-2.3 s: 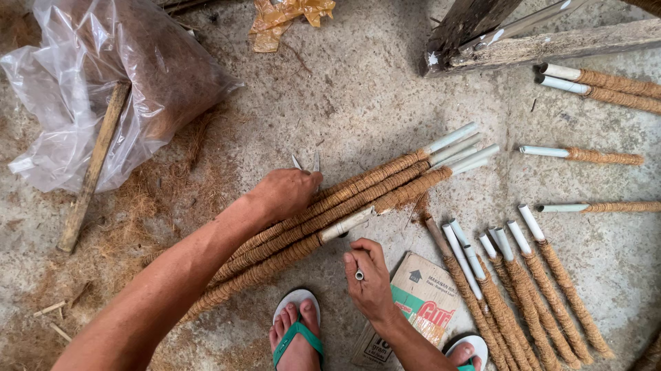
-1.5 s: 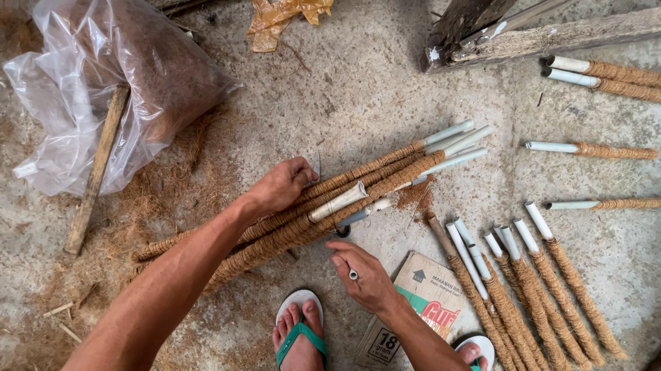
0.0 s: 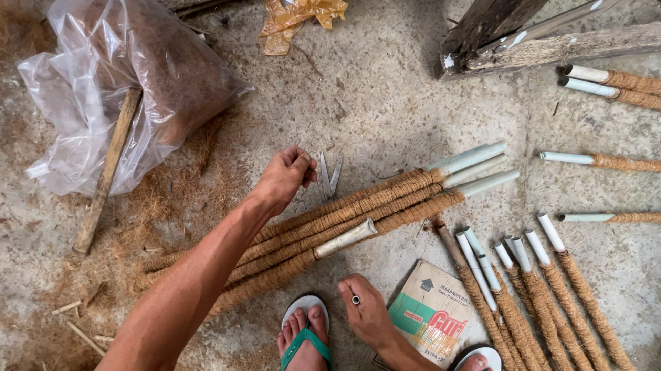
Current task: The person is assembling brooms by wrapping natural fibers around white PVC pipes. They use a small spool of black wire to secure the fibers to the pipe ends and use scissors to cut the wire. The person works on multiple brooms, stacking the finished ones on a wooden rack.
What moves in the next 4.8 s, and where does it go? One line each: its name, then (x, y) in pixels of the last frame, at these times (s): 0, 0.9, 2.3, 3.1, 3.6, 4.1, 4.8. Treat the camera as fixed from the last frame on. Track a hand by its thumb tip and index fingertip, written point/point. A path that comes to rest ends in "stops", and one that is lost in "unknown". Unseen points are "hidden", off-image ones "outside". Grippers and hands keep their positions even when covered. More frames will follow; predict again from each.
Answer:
bundle of fiber-wrapped PVC pipes: (325, 227) (325, 227) (306, 234) (297, 218) (201, 235) (203, 246) (297, 216)
short bare white PVC pipe piece: (356, 300) (351, 319) (401, 272) hidden hidden hidden hidden
left hand: (308, 156)/(312, 167) (304, 154)/(309, 165) (308, 210)/(305, 207) (274, 234)/(269, 221) (204, 267)/(182, 257) (167, 286)/(137, 274) outside
right hand: (341, 284)/(342, 286) (337, 302)/(338, 301) (401, 272)/(404, 247) (291, 220)/(276, 200) unknown

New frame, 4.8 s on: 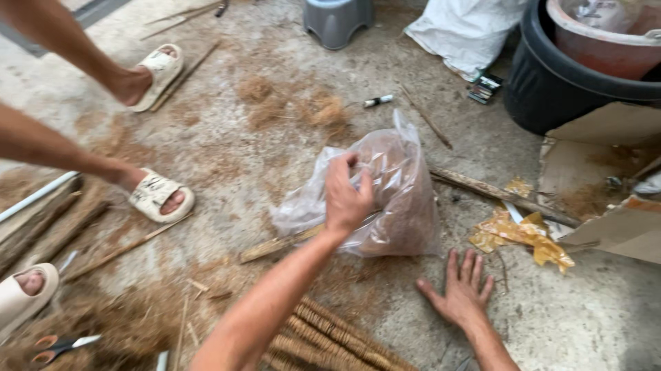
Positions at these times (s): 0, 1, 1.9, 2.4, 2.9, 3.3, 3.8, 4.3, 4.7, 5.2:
white pipe spool of black wire: (378, 101) (388, 87) (387, 239) (407, 314) (393, 300) (414, 330) (422, 338) (403, 321) (445, 359) outside
left hand: (365, 171)/(356, 156) (384, 94)/(384, 89) (387, 253)/(392, 243) (410, 326)/(410, 317) (396, 314)/(398, 304) (414, 342)/(420, 334) (425, 349)/(426, 342) (403, 330)/(402, 319) (434, 364)/(443, 354) outside
right hand: (419, 284)/(457, 251) (428, 293)/(467, 258) (428, 303)/(471, 253) (428, 304)/(470, 254) (451, 306)/(447, 286) outside/(436, 369) outside outside outside outside

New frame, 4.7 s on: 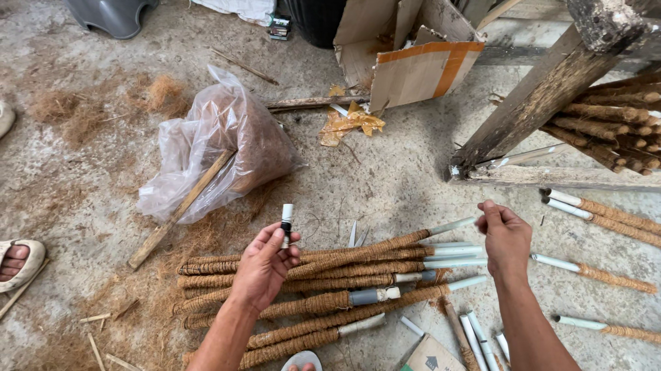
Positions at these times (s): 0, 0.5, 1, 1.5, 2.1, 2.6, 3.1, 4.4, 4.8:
white pipe spool of black wire: (286, 226) (354, 240) (388, 266) (458, 247) (449, 243) (454, 243) (439, 246) (357, 210) (346, 217)
left hand: (277, 231)/(285, 224) (351, 255)/(352, 242) (355, 283)/(371, 246) (325, 251)/(332, 249) (310, 234)/(312, 232) (290, 236)/(290, 238) (330, 236)/(329, 222) (343, 215)/(342, 211) (337, 221)/(333, 219)
right hand: (485, 203)/(479, 202) (358, 250)/(351, 246) (395, 253)/(375, 254) (471, 239)/(447, 237) (459, 225)/(440, 225) (469, 225)/(444, 220) (462, 224)/(427, 216) (400, 247)/(393, 240) (414, 233)/(406, 227)

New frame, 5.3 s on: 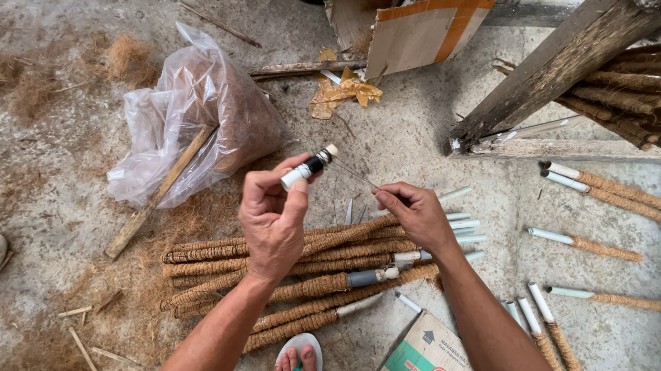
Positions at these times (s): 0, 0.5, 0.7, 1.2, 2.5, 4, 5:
white pipe spool of black wire: (311, 166) (258, 148) (287, 163) (375, 247) (459, 222) (429, 229) (435, 230)
left hand: (300, 184)/(292, 180) (251, 160)/(245, 162) (281, 178)/(277, 181) (367, 271)/(367, 255) (360, 296)/(355, 244) (365, 234)/(371, 229) (367, 249)/(357, 218)
right hand: (382, 197)/(375, 195) (431, 159)/(425, 157) (423, 160)/(442, 133) (381, 243)/(378, 229) (453, 228)/(454, 207) (442, 217)/(424, 203) (444, 216)/(430, 200)

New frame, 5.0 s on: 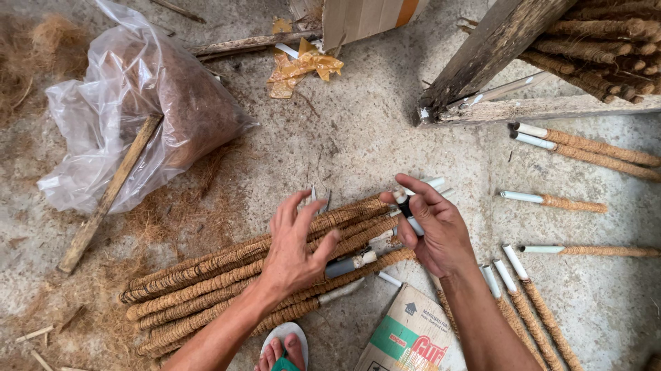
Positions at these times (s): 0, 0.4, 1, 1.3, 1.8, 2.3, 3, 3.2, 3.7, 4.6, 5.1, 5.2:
bundle of fiber-wrapped PVC pipes: (289, 268) (289, 268) (289, 268) (289, 268) (289, 268) (289, 268) (289, 268) (289, 268) (295, 261) (318, 240) (334, 235) (328, 243)
white pipe spool of black wire: (408, 210) (391, 215) (384, 227) (385, 229) (399, 219) (401, 218) (411, 204) (417, 203) (430, 178) (490, 178) (461, 176) (461, 176)
left hand: (339, 236)/(327, 204) (374, 226)/(373, 203) (341, 210)/(345, 206) (329, 202)/(330, 198) (309, 192)/(310, 194) (297, 182)/(294, 189) (373, 233)/(376, 201) (374, 227)/(374, 224) (341, 205)/(339, 214) (390, 181)/(389, 190) (408, 185)/(408, 191) (397, 191)/(387, 204)
right hand: (416, 195)/(401, 179) (400, 207)/(386, 182) (392, 212)/(371, 196) (393, 215)/(374, 197) (410, 205)/(387, 195) (412, 203)/(389, 194) (424, 187)/(406, 176) (433, 187)/(413, 176) (434, 156)/(428, 157) (485, 165)/(495, 163) (397, 207)/(396, 173) (408, 196)/(403, 181)

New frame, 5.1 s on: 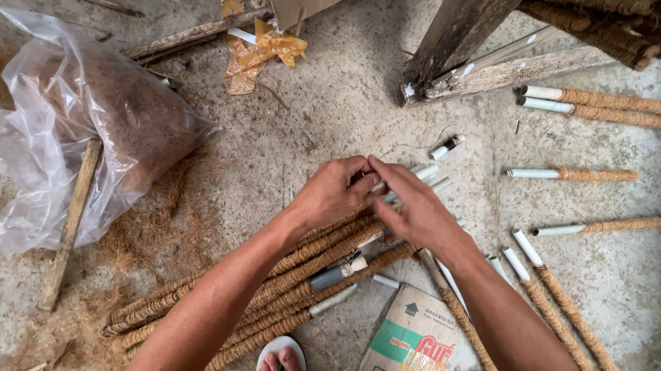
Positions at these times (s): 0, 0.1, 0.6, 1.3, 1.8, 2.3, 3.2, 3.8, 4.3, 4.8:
bundle of fiber-wrapped PVC pipes: (287, 268) (286, 271) (284, 274) (287, 269) (284, 272) (289, 274) (287, 279) (295, 274) (300, 283) (301, 276)
left hand: (379, 180)/(382, 184) (369, 187)/(361, 200) (362, 196)/(358, 203) (348, 231)/(320, 187) (337, 279)/(305, 212) (333, 278)/(300, 221) (316, 330)/(305, 232) (313, 310)/(302, 232) (314, 310)/(300, 234) (311, 304)/(304, 234)
right hand: (371, 205)/(366, 165) (384, 189)/(377, 171) (385, 211)/(396, 163) (525, 156)/(518, 158) (430, 268)/(419, 268) (325, 301)/(329, 287) (325, 292)/(328, 287) (317, 286)/(331, 281) (307, 283)/(316, 265) (306, 273)/(324, 254)

